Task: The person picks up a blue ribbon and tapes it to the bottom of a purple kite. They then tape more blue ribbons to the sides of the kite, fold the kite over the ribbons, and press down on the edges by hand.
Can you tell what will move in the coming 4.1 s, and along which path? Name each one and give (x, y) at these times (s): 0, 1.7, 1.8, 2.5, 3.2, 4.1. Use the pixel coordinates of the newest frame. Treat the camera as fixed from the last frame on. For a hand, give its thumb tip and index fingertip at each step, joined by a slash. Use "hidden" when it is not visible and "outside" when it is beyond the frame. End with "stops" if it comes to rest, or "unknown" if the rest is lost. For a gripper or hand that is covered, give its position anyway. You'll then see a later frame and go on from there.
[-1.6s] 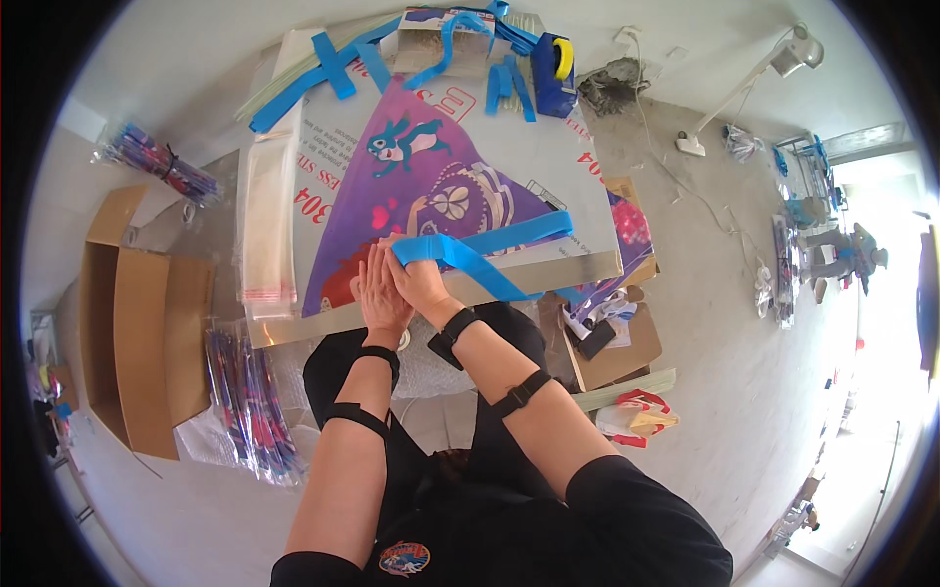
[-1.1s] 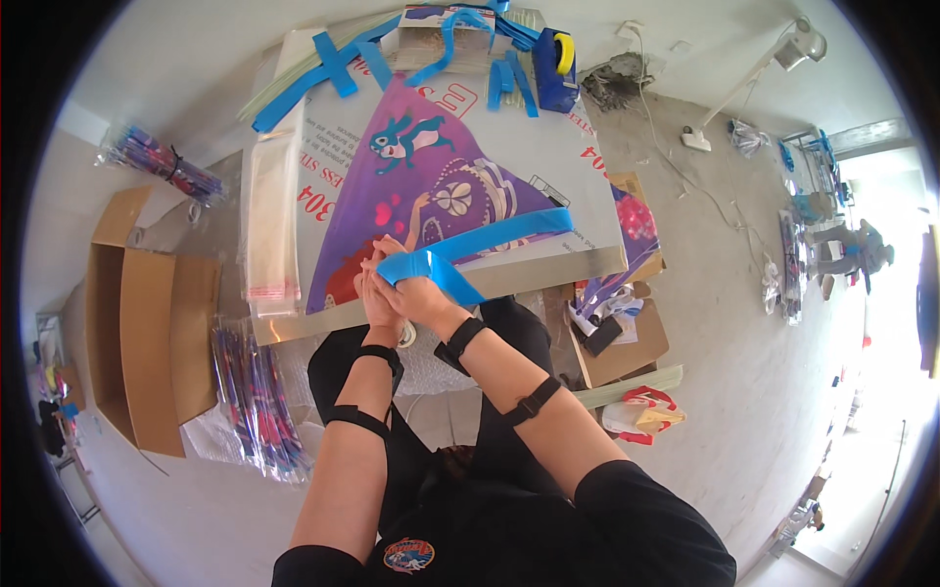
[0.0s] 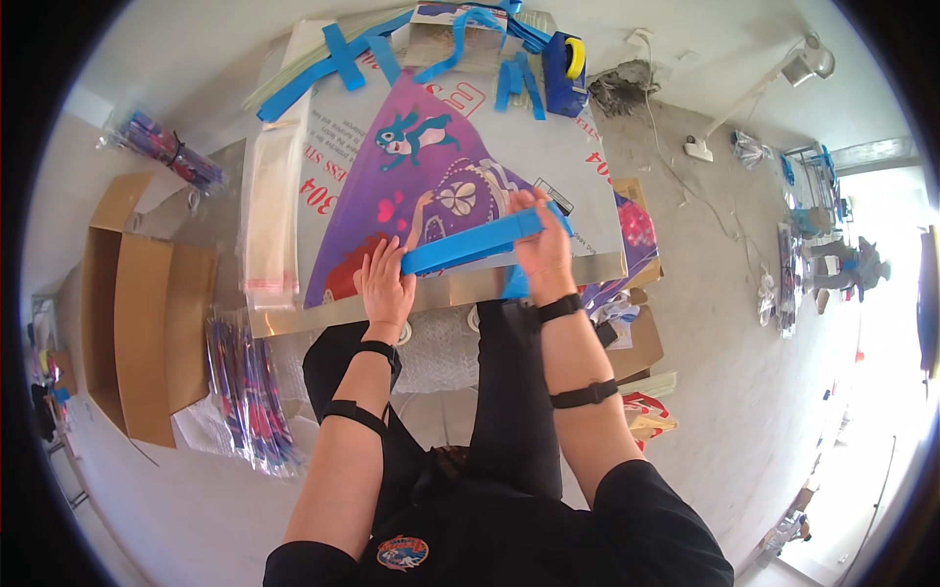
left hand: (405, 269)/(403, 250) (413, 271)/(405, 248) (413, 272)/(405, 248) (441, 245)/(441, 220) (424, 242)/(420, 228) (456, 253)/(449, 225)
right hand: (538, 200)/(532, 189) (502, 239)/(482, 216) (504, 239)/(485, 217) (505, 243)/(487, 221) (498, 241)/(479, 220) (497, 241)/(477, 219)

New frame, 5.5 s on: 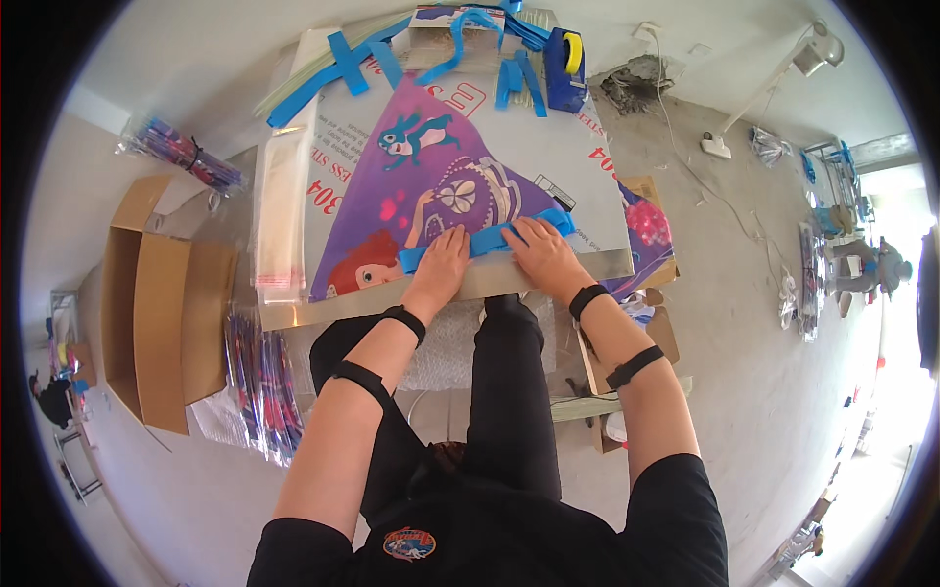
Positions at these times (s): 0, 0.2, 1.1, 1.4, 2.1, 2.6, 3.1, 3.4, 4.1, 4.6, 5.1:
purple printed kite: (433, 185) (433, 182) (456, 201) (456, 205) (460, 207) (452, 206) stops
long blue ribbon: (488, 241) (487, 237) (506, 260) (510, 257) (576, 256) stops
left hand: (466, 261)/(465, 235) (459, 257)/(464, 235) (470, 271)/(476, 260) (466, 262)/(475, 256) (467, 260)/(466, 252) (446, 259)/(434, 253) (464, 260)/(455, 250) (463, 257)/(455, 253) unknown
right hand: (521, 254)/(507, 230) (526, 248)/(512, 228) (550, 268)/(548, 262) (558, 261)/(557, 254) (520, 269)/(520, 245) (516, 269)/(514, 239) unknown

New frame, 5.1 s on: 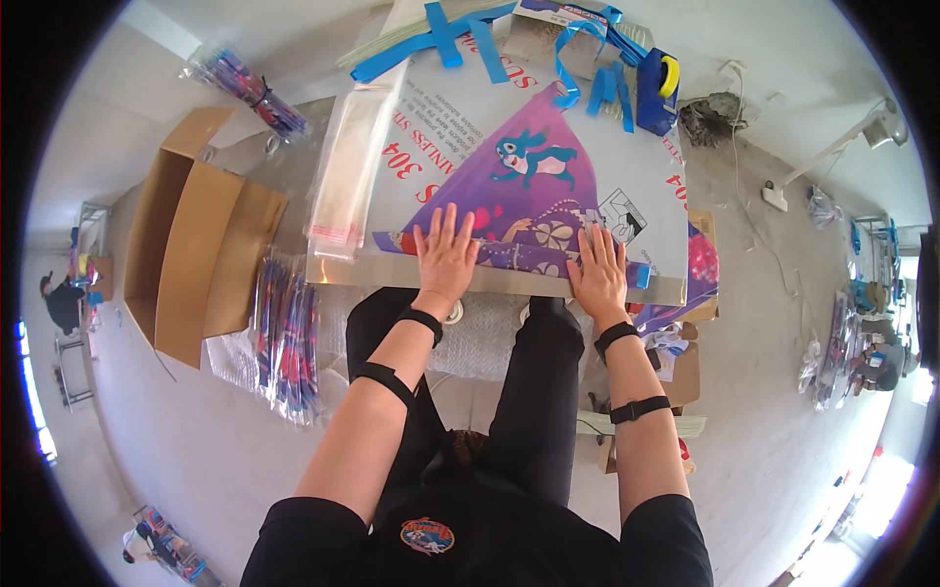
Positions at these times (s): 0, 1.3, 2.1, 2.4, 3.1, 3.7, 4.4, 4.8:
left hand: (477, 245)/(472, 214) (506, 257)/(512, 224) (498, 256)/(503, 222) (498, 261)/(503, 226) (506, 262)/(510, 228) unknown
right hand: (572, 262)/(583, 230) (601, 264)/(627, 242) (577, 414)/(584, 408) (558, 424)/(565, 418) (564, 422)/(567, 422) (567, 454)/(569, 454) (598, 424)/(596, 425) (605, 428)/(608, 428)

